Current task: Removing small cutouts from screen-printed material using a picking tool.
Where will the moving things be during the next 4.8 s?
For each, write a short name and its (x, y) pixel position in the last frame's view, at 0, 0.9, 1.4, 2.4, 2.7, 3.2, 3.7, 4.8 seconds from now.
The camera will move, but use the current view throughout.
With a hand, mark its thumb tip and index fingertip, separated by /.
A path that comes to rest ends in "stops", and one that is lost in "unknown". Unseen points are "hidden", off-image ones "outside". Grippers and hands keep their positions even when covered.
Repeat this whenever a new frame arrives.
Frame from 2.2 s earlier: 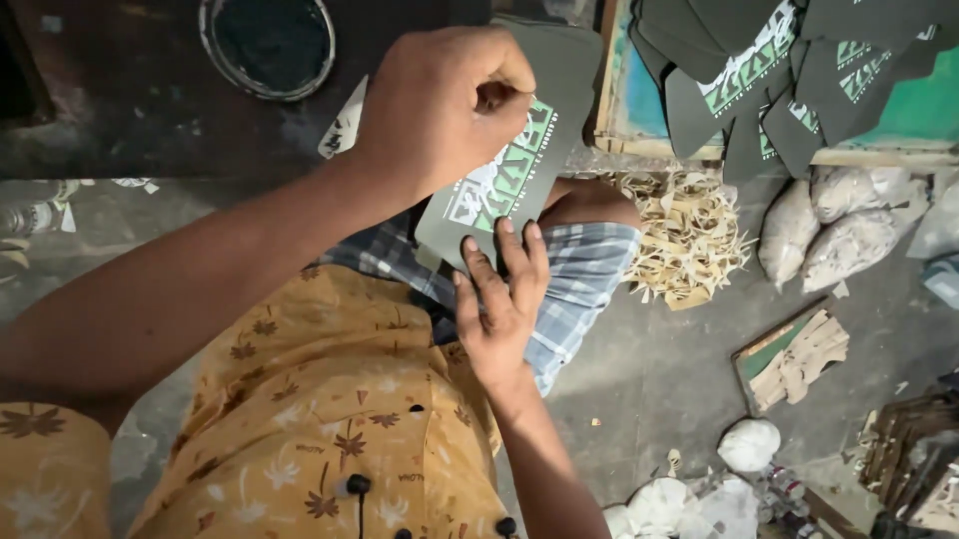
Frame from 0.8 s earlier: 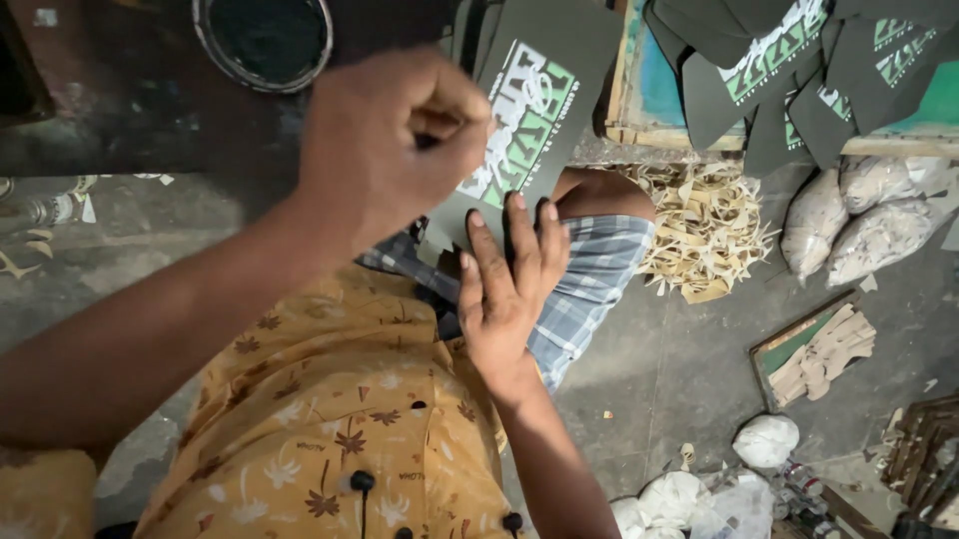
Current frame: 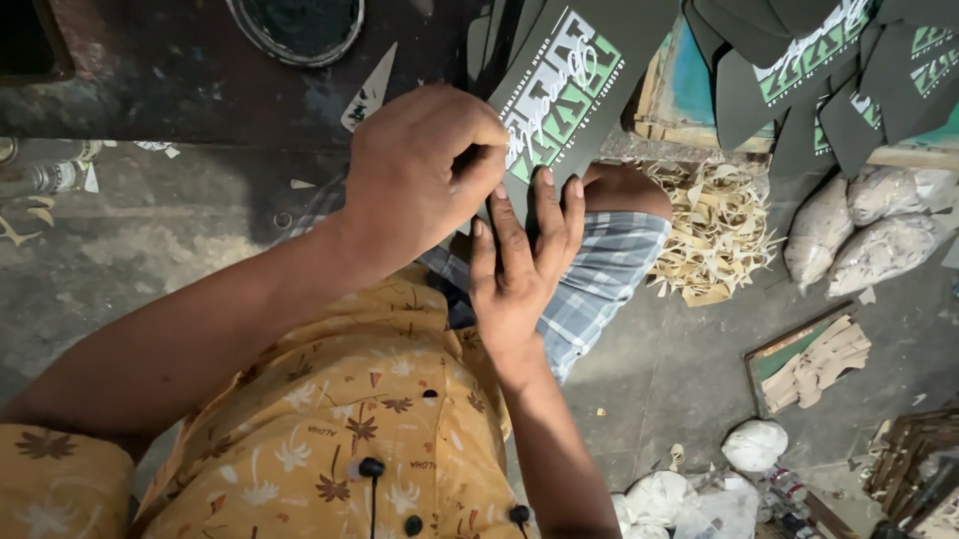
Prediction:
thin metal picking needle: hidden hidden hidden (420, 77) (366, 106) (367, 106) (500, 122) hidden
left hand: (502, 138)/(489, 144) (381, 56)/(376, 53) (287, 26)/(277, 28) (392, 76)/(384, 64) (356, 102)/(347, 94) (358, 103)/(347, 96) (488, 127)/(476, 128) (507, 131)/(490, 136)

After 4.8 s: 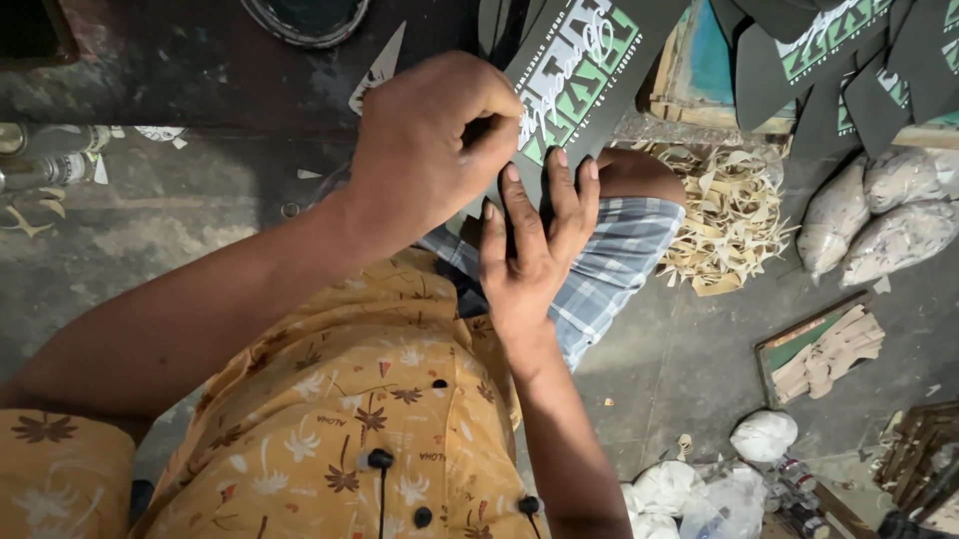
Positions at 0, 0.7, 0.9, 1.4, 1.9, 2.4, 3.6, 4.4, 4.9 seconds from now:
thin metal picking needle: hidden (487, 69) (479, 70) (459, 73) (439, 77) (533, 93) hidden hidden (526, 109)
dark green panel with white and green print: (572, 72) (562, 81) (545, 79) (523, 91) (552, 81) (582, 88) stops
left hand: (518, 115)/(501, 119) (461, 70)/(460, 72) (336, 21)/(327, 23) outside (419, 69)/(410, 68) (524, 91)/(503, 96) (520, 88)/(501, 97) (520, 115)/(506, 126) (518, 109)/(502, 119)

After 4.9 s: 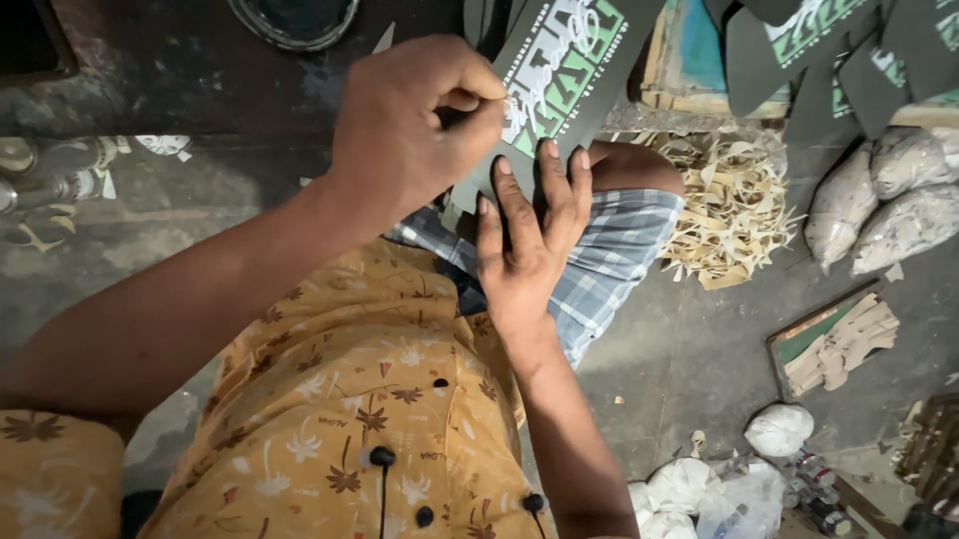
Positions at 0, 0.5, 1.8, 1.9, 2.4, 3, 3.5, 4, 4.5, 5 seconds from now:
thin metal picking needle: (508, 97) (419, 92) hidden hidden hidden (522, 65) hidden hidden hidden (517, 74)
dark green panel with white and green print: (560, 72) (587, 75) outside stops
dark green panel with white and green print: hidden (496, 133) (555, 91) (551, 94) (554, 97) (556, 82) (563, 87) (562, 86) (560, 76) (552, 74)
left hand: (500, 98)/(485, 108) (400, 99)/(388, 87) outside outside outside (518, 81)/(509, 65) (527, 80)/(517, 72) (523, 87)/(514, 78) (522, 74)/(509, 69) (512, 80)/(501, 66)
right hand: (489, 203)/(499, 168) (563, 221)/(571, 193) (577, 161)/(599, 153) (562, 164)/(595, 155) (561, 172)/(593, 168) (548, 171)/(593, 135) (549, 175)/(593, 147) (548, 176)/(591, 149) (548, 172)/(594, 141) (562, 167)/(591, 133)

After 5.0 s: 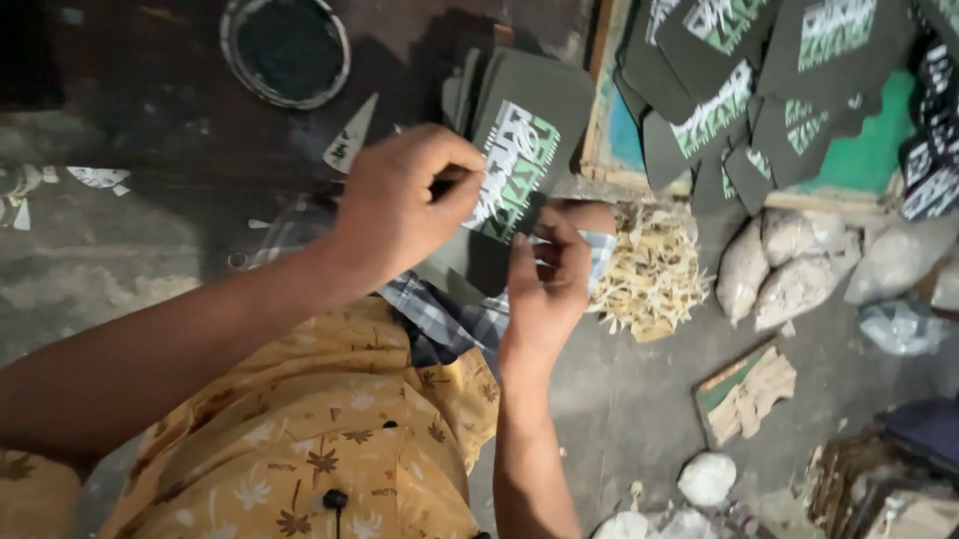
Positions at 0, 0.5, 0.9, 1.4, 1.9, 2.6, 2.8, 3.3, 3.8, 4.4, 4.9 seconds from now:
thin metal picking needle: (485, 172) hidden hidden hidden hidden hidden hidden hidden hidden hidden (454, 132)
dark green panel with white and green print: (514, 171) (512, 191) (513, 196) (518, 194) (522, 187) stops
left hand: (480, 177)/(473, 166) (334, 85)/(328, 84) (295, 68)/(285, 60) (382, 118)/(375, 112) (498, 177)/(490, 172) (495, 177)/(488, 172) (494, 177)/(486, 172) (492, 178)/(488, 172) (492, 177)/(488, 173) (490, 178)/(484, 173) (432, 132)/(429, 127)
right hand: (520, 245)/(545, 217) (518, 259)/(538, 231) (483, 319)/(507, 249) (496, 315)/(518, 257) (495, 300)/(513, 249) stops

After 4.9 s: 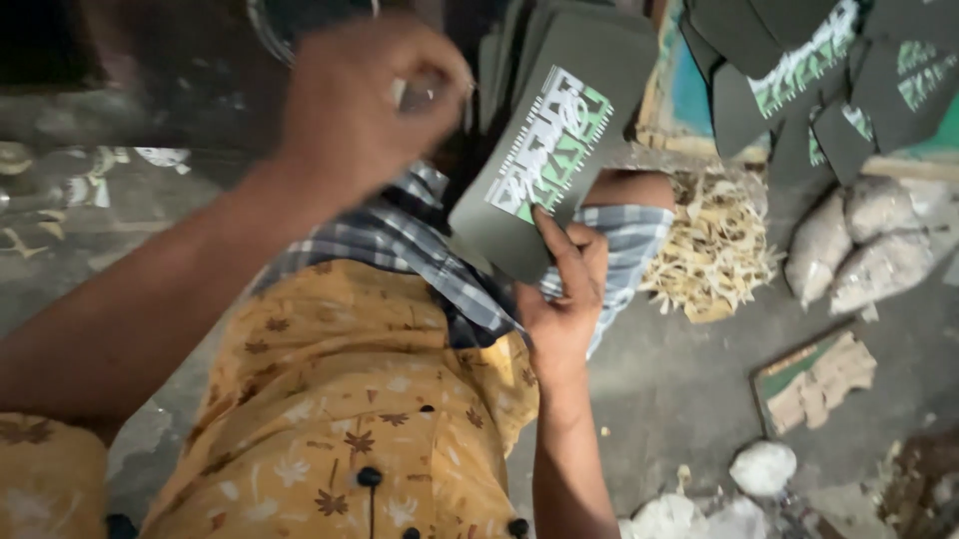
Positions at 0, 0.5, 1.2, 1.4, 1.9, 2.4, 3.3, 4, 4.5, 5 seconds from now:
thin metal picking needle: (472, 85) (466, 82) (457, 77) (533, 111) (542, 107) (551, 103) hidden (564, 75) (299, 12) hidden
left hand: (447, 86)/(443, 80) (313, 9)/outside (428, 70)/(424, 61) (524, 109)/(516, 103) (543, 109)/(531, 109) (548, 103)/(535, 98) (583, 109)/(587, 101) (552, 85)/(544, 76) (279, 16)/(277, 7) (292, 14)/(289, 10)
right hand: (523, 271)/(539, 216) (523, 279)/(540, 224) (520, 271)/(536, 221) (515, 285)/(528, 225) (510, 279)/(530, 223) (508, 281)/(529, 222) (511, 284)/(528, 225) (511, 283)/(528, 224) (518, 280)/(527, 247) (521, 277)/(521, 238)

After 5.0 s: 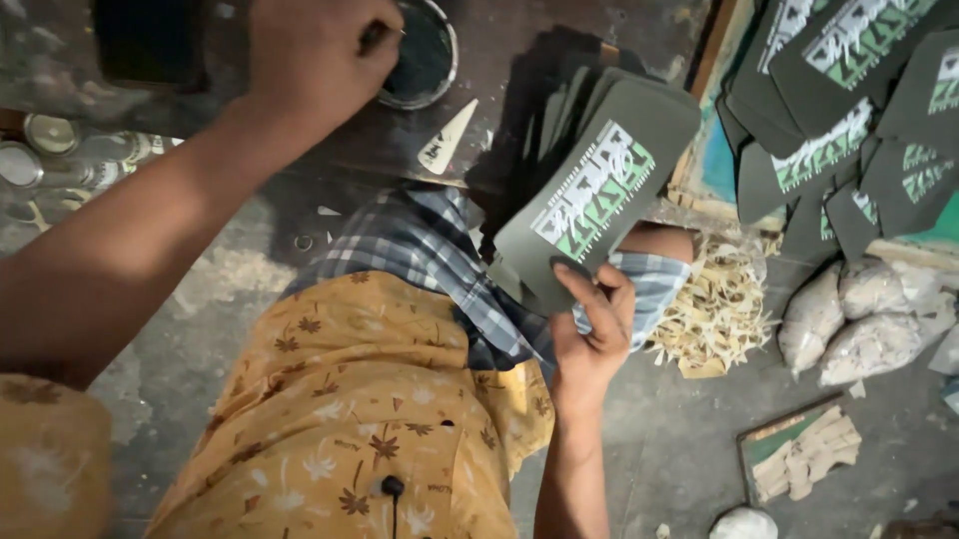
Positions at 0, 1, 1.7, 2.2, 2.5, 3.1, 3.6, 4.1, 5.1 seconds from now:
dark green panel with white and green print: (593, 192) (606, 169) (605, 169) (606, 167) (598, 167) (606, 182) (606, 177) stops
left hand: (389, 41)/(388, 37) (561, 193)/(556, 192) (560, 195)/(553, 198) (559, 187)/(554, 191) (534, 143)/(531, 139) (390, 65)/(388, 61) (399, 63)/(396, 59) (567, 179)/(558, 171) (566, 168)/(559, 165)
right hand: (554, 305)/(562, 269) (560, 294)/(565, 249) (558, 295)/(562, 249) (562, 296)/(566, 249) (570, 301)/(571, 255) (566, 293)/(573, 258) (569, 301)/(573, 258) (565, 298)/(566, 254) (565, 295)/(569, 249)

